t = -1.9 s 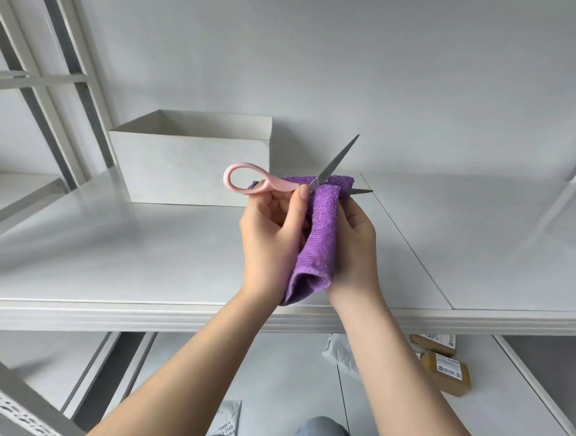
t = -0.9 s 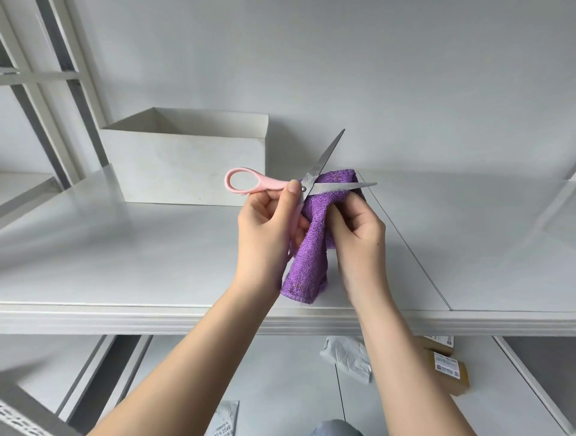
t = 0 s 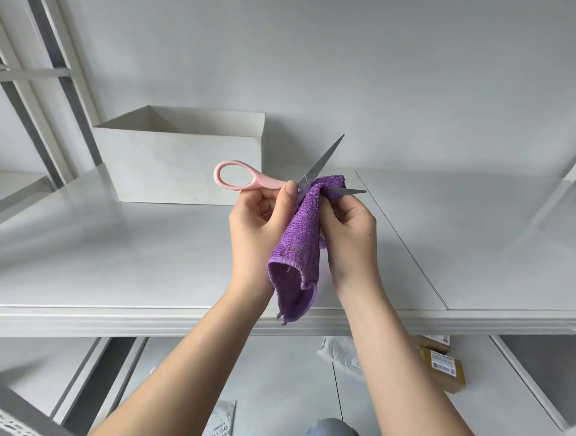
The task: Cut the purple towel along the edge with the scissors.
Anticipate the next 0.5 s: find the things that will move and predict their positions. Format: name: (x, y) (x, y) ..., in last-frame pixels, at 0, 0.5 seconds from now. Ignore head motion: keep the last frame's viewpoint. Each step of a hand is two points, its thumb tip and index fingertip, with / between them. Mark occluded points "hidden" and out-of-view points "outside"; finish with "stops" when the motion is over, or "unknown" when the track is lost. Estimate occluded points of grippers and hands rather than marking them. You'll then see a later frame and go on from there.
right hand: (310, 195)/(305, 200) (311, 210)/(304, 201)

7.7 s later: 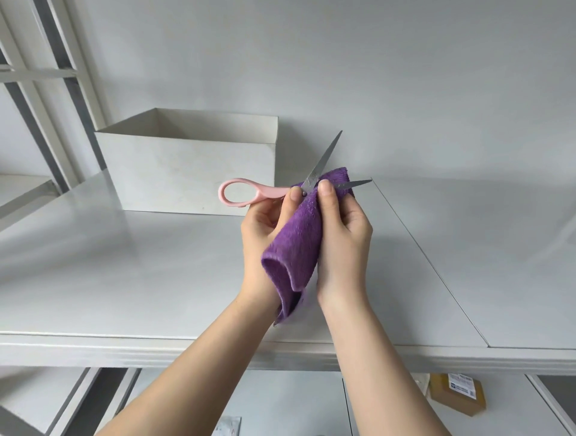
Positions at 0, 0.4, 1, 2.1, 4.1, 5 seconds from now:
pink-handled scissors: hidden (297, 187) (299, 187) (297, 188) (300, 193) (278, 191)
purple towel: (297, 238) (303, 238) (314, 237) (292, 248) (289, 249) (274, 258)

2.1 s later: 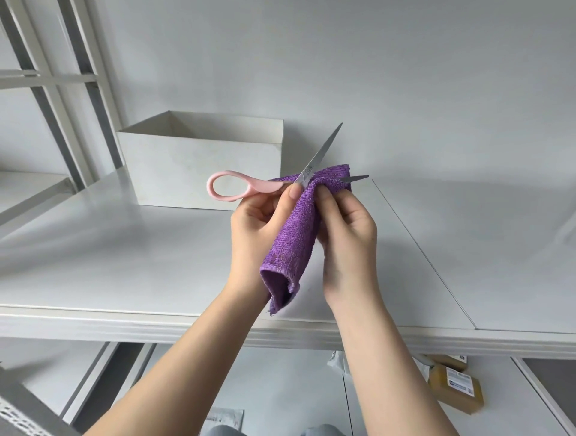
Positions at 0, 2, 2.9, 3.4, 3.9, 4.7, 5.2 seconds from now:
pink-handled scissors: (301, 180) (304, 184) (285, 181) (290, 184) (292, 190) (303, 186) (303, 190)
purple towel: (296, 233) (294, 234) (281, 241) (285, 241) (294, 241) (290, 244) (299, 239)
left hand: (297, 186)/(301, 191) (299, 189)/(305, 194) (294, 188)/(288, 200) (305, 191)/(295, 203) (298, 198)/(296, 199) (299, 190)/(304, 199) unknown
right hand: (316, 188)/(306, 189) (325, 192)/(318, 195) (309, 192)/(301, 190) (314, 194)/(305, 191) (321, 196)/(311, 199) (318, 195)/(312, 203) (334, 193)/(328, 199)

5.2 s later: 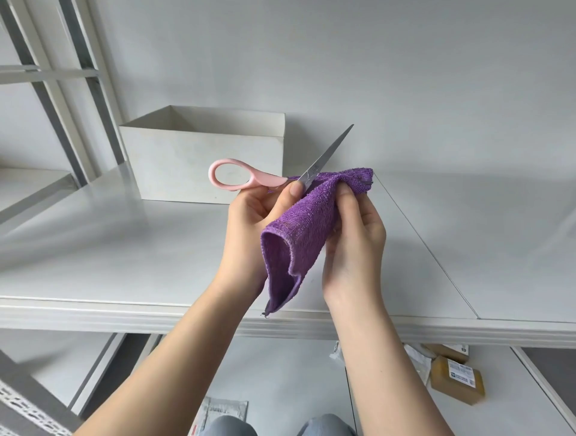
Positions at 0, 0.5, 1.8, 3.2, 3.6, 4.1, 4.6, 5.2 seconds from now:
purple towel: (302, 230) (297, 236) (305, 244) (311, 244) (307, 245) (314, 247) (319, 246) (312, 246)
right hand: (337, 185)/(331, 190) (327, 191)/(323, 200) (337, 181)/(339, 206) (338, 179)/(340, 203) (341, 182)/(340, 208) (345, 183)/(344, 207) (352, 181)/(350, 204) (347, 178)/(347, 204)

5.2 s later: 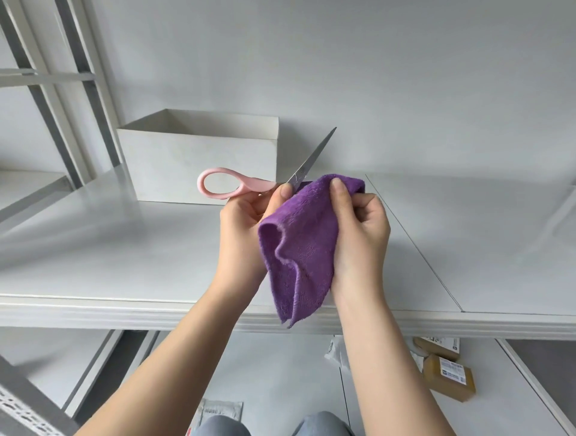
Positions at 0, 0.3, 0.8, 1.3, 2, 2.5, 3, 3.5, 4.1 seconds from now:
pink-handled scissors: (293, 183) (292, 186) (290, 183) (282, 184) (274, 185) (265, 179) (269, 180) (268, 187) (268, 185)
purple towel: (303, 242) (315, 240) (297, 246) (312, 241) (322, 246) (317, 259) (309, 256) (297, 259) (282, 251)
left hand: (291, 189)/(302, 203) (287, 188)/(300, 198) (289, 185)/(299, 198) (278, 182)/(289, 199) (267, 185)/(274, 212) (257, 179)/(265, 197) (264, 178)/(271, 198) (264, 188)/(268, 211) (265, 187)/(272, 218)
right hand: (336, 178)/(336, 202) (346, 179)/(347, 200) (328, 182)/(332, 205) (349, 183)/(351, 206) (356, 187)/(364, 203) (344, 194)/(353, 188) (332, 196)/(349, 198) (305, 212)/(313, 207) (294, 214)/(285, 181)

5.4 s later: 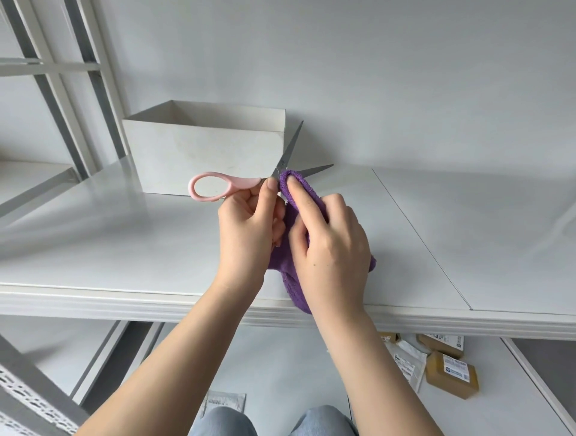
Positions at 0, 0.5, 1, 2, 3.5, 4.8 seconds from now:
pink-handled scissors: (275, 178) (280, 181) (278, 180) (278, 181) (276, 187) (276, 192)
purple towel: (287, 243) (309, 237) (298, 238) (305, 238) (290, 246) (287, 248)
left hand: (272, 181)/(276, 206) (273, 181)/(275, 202) (272, 182)/(276, 201) (272, 183)/(279, 198) (275, 194)/(281, 219) (273, 194)/(277, 218)
right hand: (310, 211)/(296, 176) (336, 207)/(329, 169) (326, 210)/(319, 172) (332, 208)/(332, 171) (313, 213)/(295, 178) (311, 218)/(295, 183)

